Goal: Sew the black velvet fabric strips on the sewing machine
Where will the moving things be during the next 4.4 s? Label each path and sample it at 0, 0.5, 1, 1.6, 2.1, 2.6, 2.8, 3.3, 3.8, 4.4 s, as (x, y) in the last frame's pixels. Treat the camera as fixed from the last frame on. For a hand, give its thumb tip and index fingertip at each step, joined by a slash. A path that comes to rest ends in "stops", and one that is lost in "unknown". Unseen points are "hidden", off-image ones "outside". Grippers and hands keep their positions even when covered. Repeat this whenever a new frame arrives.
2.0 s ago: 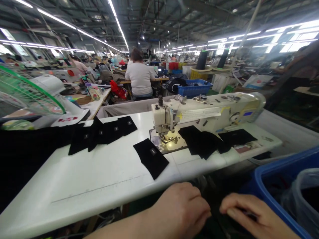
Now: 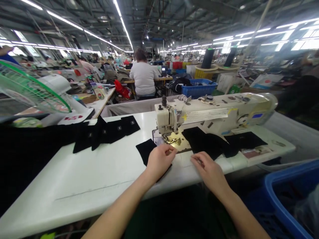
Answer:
pink thread snips: (198, 161) (194, 153) (192, 158) stops
left hand: (175, 152)/(176, 155) (159, 138)/(161, 140) (160, 138)/(161, 139) (161, 137)/(162, 138) (161, 137)/(163, 139) stops
right hand: (191, 160)/(191, 160) (189, 155)/(188, 147) (191, 158)/(189, 151) (256, 118)/(260, 114) (269, 92)/(273, 96) (277, 90)/(271, 93) unknown

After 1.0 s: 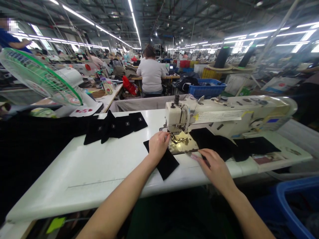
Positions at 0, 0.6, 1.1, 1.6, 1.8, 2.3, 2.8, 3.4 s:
right hand: (199, 158)/(198, 151) (273, 122)/(278, 118) (288, 95)/(292, 100) (298, 93)/(291, 97) unknown

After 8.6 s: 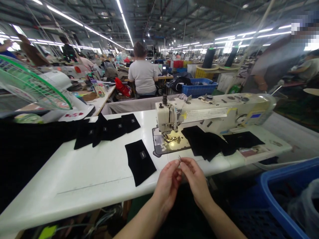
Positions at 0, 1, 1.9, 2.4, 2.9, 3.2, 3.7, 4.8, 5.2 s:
pink thread snips: (180, 163) (185, 157) (172, 138) (170, 137) hidden hidden hidden hidden hidden
left hand: (180, 161)/(179, 162) (180, 164)/(179, 168) (159, 138)/(161, 141) stops
right hand: (181, 162)/(180, 160) (184, 158)/(184, 157) (172, 135)/(171, 136) (169, 136)/(170, 138) stops

